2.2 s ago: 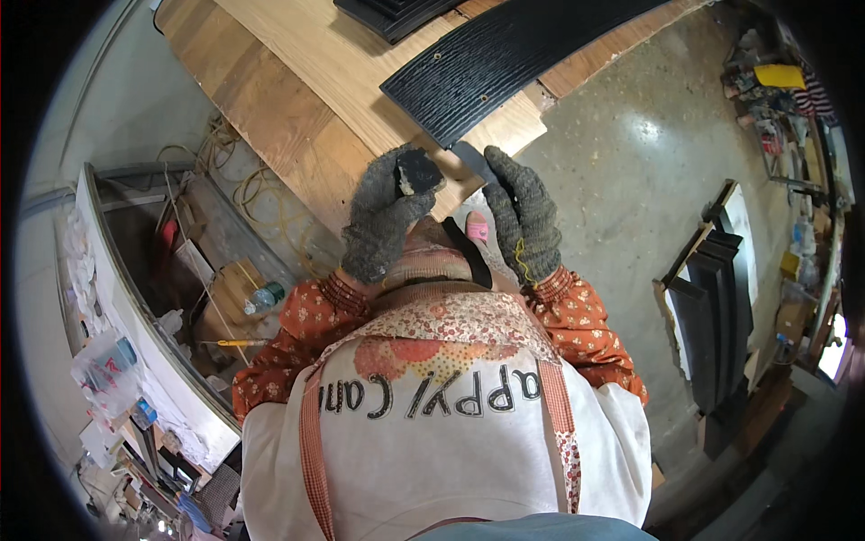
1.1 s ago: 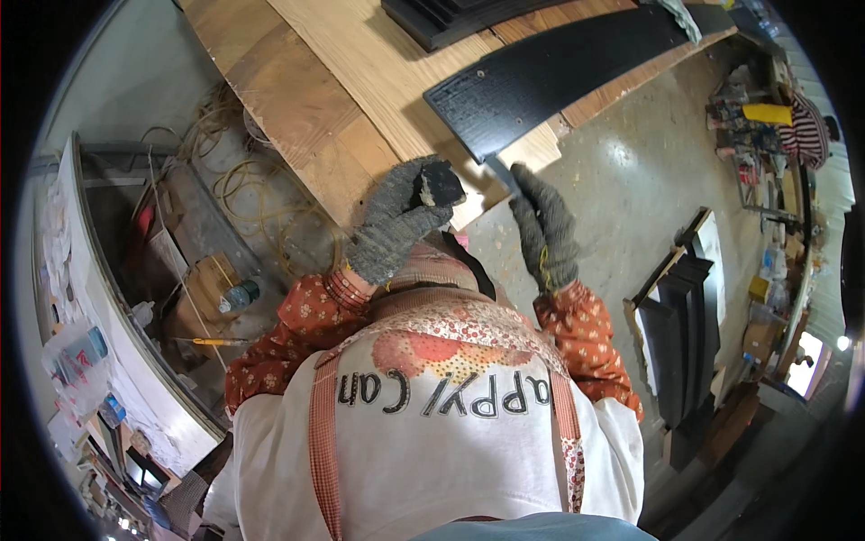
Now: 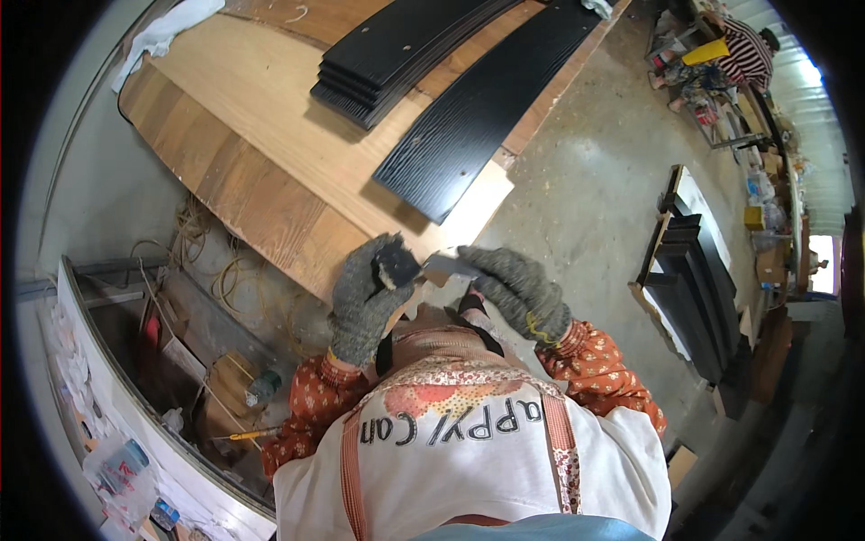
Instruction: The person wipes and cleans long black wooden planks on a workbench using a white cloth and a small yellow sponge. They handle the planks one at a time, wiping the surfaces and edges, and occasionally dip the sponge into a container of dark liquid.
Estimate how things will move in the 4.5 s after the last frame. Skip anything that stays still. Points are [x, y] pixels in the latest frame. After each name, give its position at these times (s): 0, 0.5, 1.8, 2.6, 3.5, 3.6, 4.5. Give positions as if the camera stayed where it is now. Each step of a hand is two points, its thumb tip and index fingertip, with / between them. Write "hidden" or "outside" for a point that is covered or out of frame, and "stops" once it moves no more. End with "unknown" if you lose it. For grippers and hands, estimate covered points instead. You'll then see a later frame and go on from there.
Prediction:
small black-coated sponge block: [396, 265] [588, 231] [688, 76] [659, 8] outside outside outside
flat metal scraper blade: [449, 266] [616, 237] [702, 86] [667, 14] outside outside outside
left hand: [412, 285]/[392, 241] [591, 250]/[593, 205] [692, 85]/[690, 70] [662, 16]/[655, 2] outside outside outside
right hand: [477, 287]/[466, 252] [637, 238]/[624, 240] [713, 104]/[711, 87] [675, 16]/[669, 16] outside outside outside

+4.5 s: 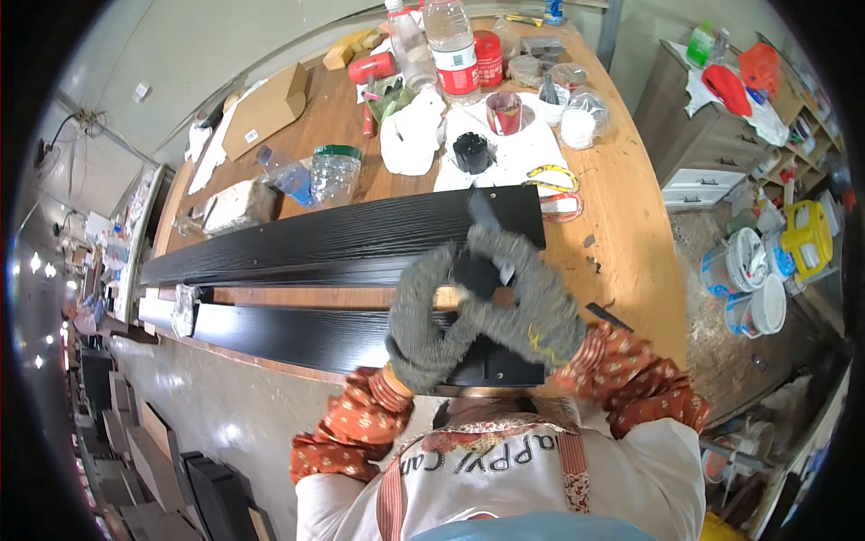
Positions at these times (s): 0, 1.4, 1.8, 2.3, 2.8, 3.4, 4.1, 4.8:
small black-coated sponge block: [473, 275] [443, 205] hidden hidden hidden [320, 167] stops
flat metal scraper blade: [484, 214] [435, 130] [446, 119] [526, 101] [573, 124] [574, 142] [549, 108] [555, 136]
cut clear bottle with blue cap and green rim: [334, 176] [334, 176] [334, 176] [334, 176] [329, 165] [466, 144] [475, 146] [475, 146]
left hand: [482, 310]/[445, 254] [423, 211]/[434, 213] [420, 214]/[426, 206] [338, 163]/[310, 164] [341, 190]/[309, 161] [459, 128]/[466, 114] [430, 206]/[457, 182] [363, 415]/[354, 397]
right hand: [468, 301]/[480, 241] [455, 179]/[436, 140] [467, 169]/[449, 129] [542, 137]/[535, 110] [593, 162]/[589, 136] [592, 175]/[590, 154] [569, 131]/[565, 114] [588, 116]/[566, 116]

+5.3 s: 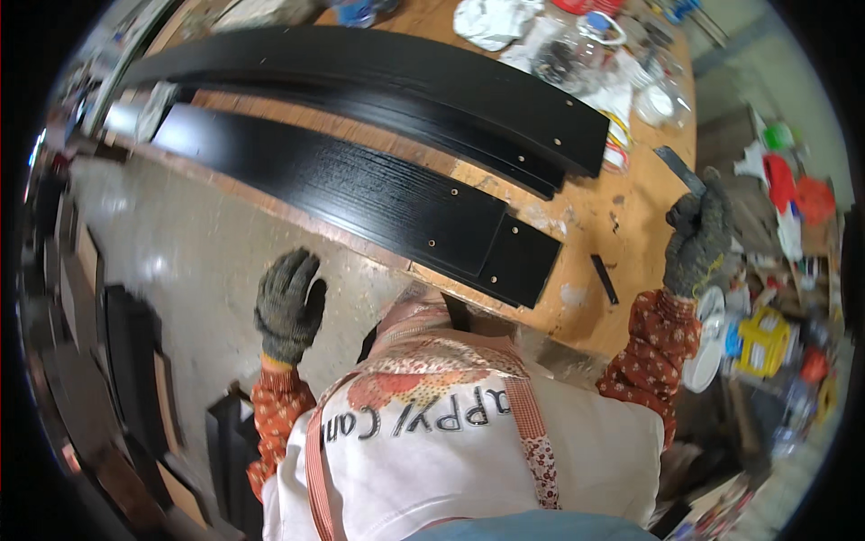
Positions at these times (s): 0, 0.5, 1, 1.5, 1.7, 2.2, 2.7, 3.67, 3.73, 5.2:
flat metal scraper blade: [679, 168] [653, 121] hidden hidden hidden hidden hidden hidden hidden hidden
stained white cloth: [153, 111] [153, 111] [153, 111] [153, 111] [153, 111] [153, 111] [149, 98] [134, 105] [136, 106] [127, 103]
long black wooden plank: [264, 151] [264, 151] [264, 151] [264, 151] [264, 151] [264, 151] [264, 151] [264, 151] [264, 151] [247, 101]
left hand: [317, 283]/[314, 258] [315, 307]/[311, 288] [358, 328]/[352, 306] [319, 326]/[310, 305] [272, 329]/[264, 305] [208, 318]/[191, 301] [153, 256]/[145, 245] [139, 119]/[142, 99] [141, 115]/[144, 98] [120, 102]/[122, 96]
right hand: [713, 196]/[705, 174] [673, 133]/[672, 120] [625, 49]/[633, 40] [649, 47]/[645, 29] [475, 63]/[467, 25] [187, 134]/[158, 109] [149, 97]/[147, 88] [143, 102]/[150, 80] [147, 105]/[152, 85] [130, 126]/[132, 97]

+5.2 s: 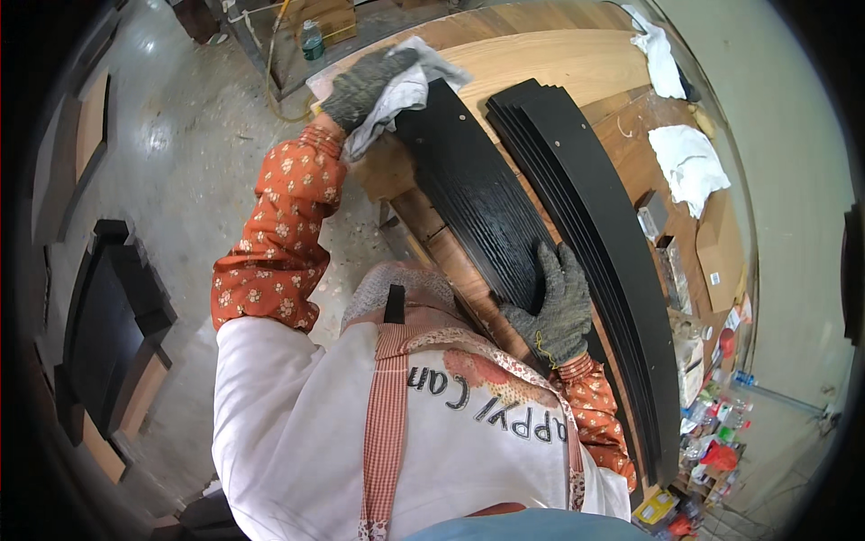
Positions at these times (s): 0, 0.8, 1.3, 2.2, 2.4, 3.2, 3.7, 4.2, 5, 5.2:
stained white cloth: [403, 89] [362, 84] [420, 87] [326, 103] [352, 137] [360, 103] [434, 134] [473, 161] [423, 144] [410, 125]
long black wooden plank: [541, 284] [521, 292] [508, 285] [499, 284] [504, 282] [519, 282] [538, 280] [565, 295] [570, 321] [562, 319]
left hand: [387, 62]/[392, 44] [368, 54]/[374, 49] [429, 107]/[441, 89] [372, 143]/[396, 108] [377, 171]/[399, 135] [351, 98]/[370, 61] [437, 95]/[445, 69] [440, 175]/[412, 157] [441, 162]/[453, 149] [426, 182]/[449, 170]
right hand: [504, 303]/[548, 245] [506, 306]/[543, 247] [507, 304]/[545, 246] [513, 307]/[545, 248] [515, 304]/[545, 244] [504, 305]/[547, 245] [505, 295]/[561, 226] [481, 161]/[468, 127] [426, 141]/[409, 113] [415, 129]/[403, 102]

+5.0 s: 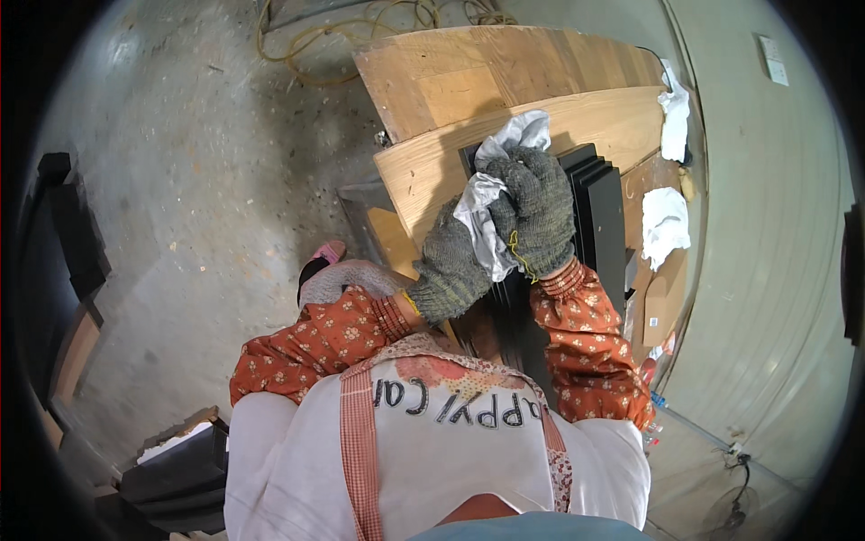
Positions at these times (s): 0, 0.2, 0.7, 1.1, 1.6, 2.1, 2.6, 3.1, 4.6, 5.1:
stained white cloth: [493, 196] [485, 169] [487, 188] [511, 228] [526, 289] [531, 293] [544, 260] [539, 381] [562, 486] [542, 514]
long black wooden plank: [524, 338] [518, 331] [516, 336] [514, 335] [527, 324] [524, 325] [557, 328] [562, 409] [572, 489] [572, 489]
left hand: [483, 199]/[499, 189] [454, 208]/[480, 202] [460, 209]/[492, 206] [468, 216]/[489, 205] [479, 200]/[462, 153] [473, 181]/[474, 160] [417, 135]/[423, 123] [531, 284]/[561, 259] [542, 474]/[553, 462] [538, 515]/[542, 519]
right hand: [490, 187]/[487, 152] [484, 171]/[484, 137] [490, 192]/[491, 156] [515, 227]/[521, 196] [522, 300]/[537, 275] [517, 309]/[535, 282] [545, 250]/[557, 236] [522, 378]/[546, 366] [564, 496]/[576, 485] outside

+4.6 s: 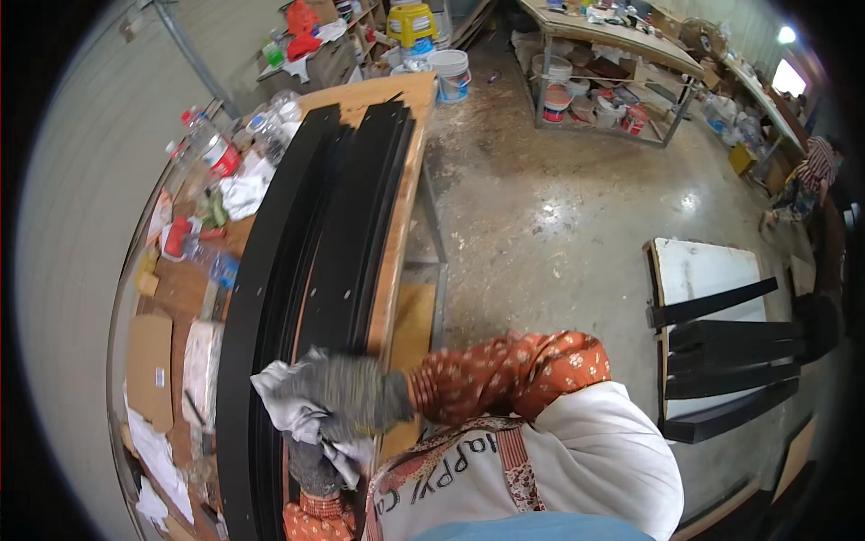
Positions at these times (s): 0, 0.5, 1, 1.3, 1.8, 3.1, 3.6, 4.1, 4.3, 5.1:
cut clear bottle with blue cap and green rim: [269, 139] [269, 139] [269, 139] [269, 139] [269, 139] [269, 139] [269, 139] [269, 139] [274, 139] [240, 139]
stained white cloth: [300, 403] [401, 170] [395, 89] [383, 81] [371, 98] [348, 104] stops
left hand: [338, 424]/[312, 397] [410, 184]/[405, 165] [399, 100]/[397, 86] [385, 90]/[385, 76] [381, 102]/[369, 94] unknown
right hand: [298, 383]/[269, 366] [537, 96]/[540, 44] outside [490, 1]/outside [415, 22]/[406, 23] [275, 143]/[276, 147] [301, 116]/[297, 124] [304, 113]/[291, 117] [303, 93]/[285, 95] [295, 107]/[280, 112]

